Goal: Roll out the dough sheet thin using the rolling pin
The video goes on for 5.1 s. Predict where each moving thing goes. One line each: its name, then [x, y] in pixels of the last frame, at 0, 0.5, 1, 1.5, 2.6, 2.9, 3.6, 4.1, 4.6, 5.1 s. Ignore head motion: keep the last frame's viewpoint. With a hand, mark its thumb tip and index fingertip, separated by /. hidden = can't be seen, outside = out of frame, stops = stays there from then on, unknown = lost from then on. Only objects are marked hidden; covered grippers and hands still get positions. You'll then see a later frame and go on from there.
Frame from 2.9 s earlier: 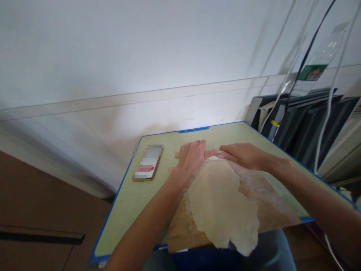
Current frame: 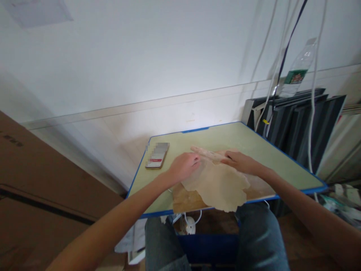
wooden rolling pin: [223, 159] [234, 158] [236, 157] [212, 162] [209, 160] [209, 158] [209, 157] [208, 160] [208, 163] [209, 159]
pale dough sheet: [217, 183] [218, 185] [214, 177] [208, 177] [212, 178] stops
right hand: [221, 159]/[227, 163] [231, 151]/[231, 158] [231, 150]/[231, 158] [218, 168]/[219, 165] [212, 151]/[216, 155] [212, 146]/[216, 150] [210, 142]/[215, 146] [214, 150]/[216, 155] [214, 158]/[214, 159] [214, 150]/[215, 153]

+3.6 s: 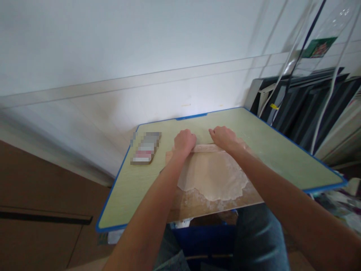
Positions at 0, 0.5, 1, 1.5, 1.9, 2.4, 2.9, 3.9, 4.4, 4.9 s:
wooden rolling pin: [208, 148] [207, 153] [208, 157] [207, 151] [206, 149] [205, 147] [205, 147] [210, 152] [236, 145] [240, 148]
pale dough sheet: [212, 173] [211, 174] [210, 174] [212, 173] [211, 173] [212, 174] [213, 175] [207, 171] [208, 171] [201, 166]
left hand: [191, 135]/[189, 137] [195, 143]/[191, 146] [198, 153]/[193, 155] [194, 144]/[191, 148] [193, 140]/[190, 144] [191, 137]/[189, 140] [191, 137]/[190, 139] [171, 146]/[175, 144] [196, 149]/[189, 151] [184, 146]/[187, 145]
right hand: [210, 130]/[214, 135] [215, 141]/[216, 146] [215, 150]/[215, 151] [214, 141]/[215, 144] [211, 137]/[214, 142] [208, 133]/[213, 138] [208, 134]/[212, 138] [214, 155]/[218, 152] [231, 138]/[230, 150] [232, 138]/[230, 148]

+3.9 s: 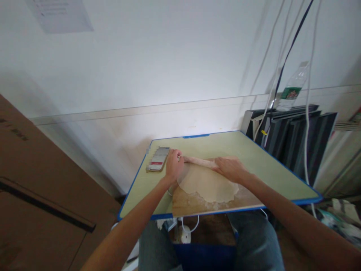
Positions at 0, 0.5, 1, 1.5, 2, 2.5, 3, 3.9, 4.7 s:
wooden rolling pin: [210, 164] [230, 160] [233, 162] [230, 162] [208, 176] [207, 171] [207, 167] [208, 162] [208, 163]
pale dough sheet: [207, 181] [208, 181] [203, 176] [206, 185] [207, 190] [207, 192] [209, 192] [210, 191] [209, 188]
left hand: [180, 157]/[183, 156] [199, 162]/[193, 164] [190, 159]/[192, 158] [189, 178]/[193, 171] [200, 166]/[200, 165] [200, 159]/[196, 162] [199, 155]/[196, 159] [198, 149]/[197, 152] [199, 156]/[196, 160]
right hand: [213, 167]/[217, 165] [225, 154]/[226, 163] [225, 153]/[226, 162] [222, 154]/[226, 162] [208, 179]/[211, 168] [209, 163]/[211, 162] [210, 155]/[215, 159] [211, 146]/[216, 152] [213, 156]/[216, 161]

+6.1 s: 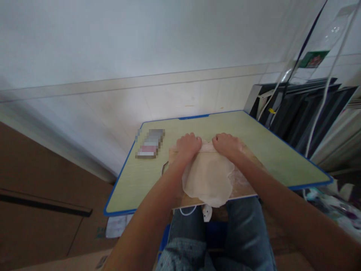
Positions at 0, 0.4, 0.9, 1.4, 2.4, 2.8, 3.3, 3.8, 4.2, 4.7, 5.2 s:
wooden rolling pin: [208, 148] [207, 146] [207, 144] [207, 144] [207, 155] [207, 151] [207, 146] [205, 144] [205, 143] [204, 143] [208, 142]
left hand: [197, 138]/[192, 140] [196, 136]/[193, 138] [193, 133]/[192, 135] [193, 131]/[192, 133] [199, 151]/[196, 150] [198, 146]/[194, 149] [196, 138]/[193, 141] [195, 136]/[193, 137] [193, 134]/[192, 135] [194, 133]/[193, 135] [199, 135]/[196, 140]
right hand: [216, 139]/[217, 142] [215, 136]/[217, 140] [213, 133]/[216, 137] [213, 132]/[216, 136] [216, 154]/[213, 148] [214, 146]/[214, 149] [213, 138]/[214, 142] [211, 134]/[214, 138] [209, 131]/[213, 135] [207, 130]/[212, 133] [204, 138]/[208, 140]

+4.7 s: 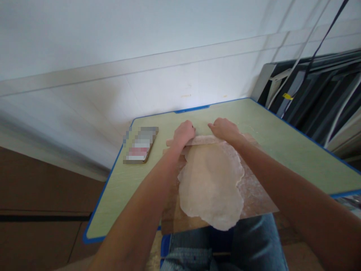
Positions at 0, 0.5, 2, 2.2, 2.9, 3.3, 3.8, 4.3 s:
wooden rolling pin: [205, 140] [210, 140] [207, 167] [209, 165] [205, 151] [203, 148] [203, 145] [203, 145]
pale dough sheet: [211, 182] [209, 179] [217, 186] [219, 185] [216, 179] stops
left hand: [193, 129]/[192, 131] [199, 132]/[195, 138] [185, 168]/[179, 165] [198, 163]/[190, 157] [191, 141]/[184, 148] [185, 136]/[182, 141] [183, 132]/[182, 134] [183, 133]/[182, 135]
right hand: [209, 125]/[214, 129] [205, 137]/[210, 138] [214, 173]/[219, 163] [215, 170]/[216, 158] [215, 139]/[218, 143] [213, 133]/[218, 137] [210, 126]/[215, 130] [213, 128]/[214, 131]

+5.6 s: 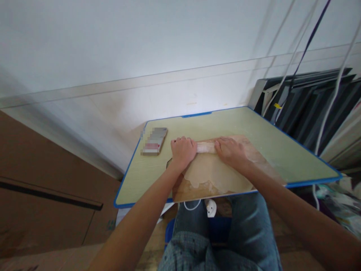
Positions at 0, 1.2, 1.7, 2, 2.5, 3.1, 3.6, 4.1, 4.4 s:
wooden rolling pin: [207, 148] [206, 141] [206, 140] [207, 141] [210, 146] [218, 153] [219, 149] [219, 146] [219, 144]
left hand: [192, 140]/[189, 144] [193, 130]/[191, 132] [192, 128]/[191, 129] [193, 130]/[191, 133] [200, 137]/[197, 140] [208, 139]/[204, 143] [208, 135]/[205, 138] [207, 130]/[205, 132] [207, 128]/[206, 129]
right hand: [216, 143]/[216, 144] [215, 131]/[217, 134] [213, 129]/[216, 132] [215, 131]/[216, 134] [217, 140]/[221, 147] [227, 146]/[227, 145] [228, 140]/[227, 140] [229, 136]/[228, 138] [228, 133]/[228, 134]

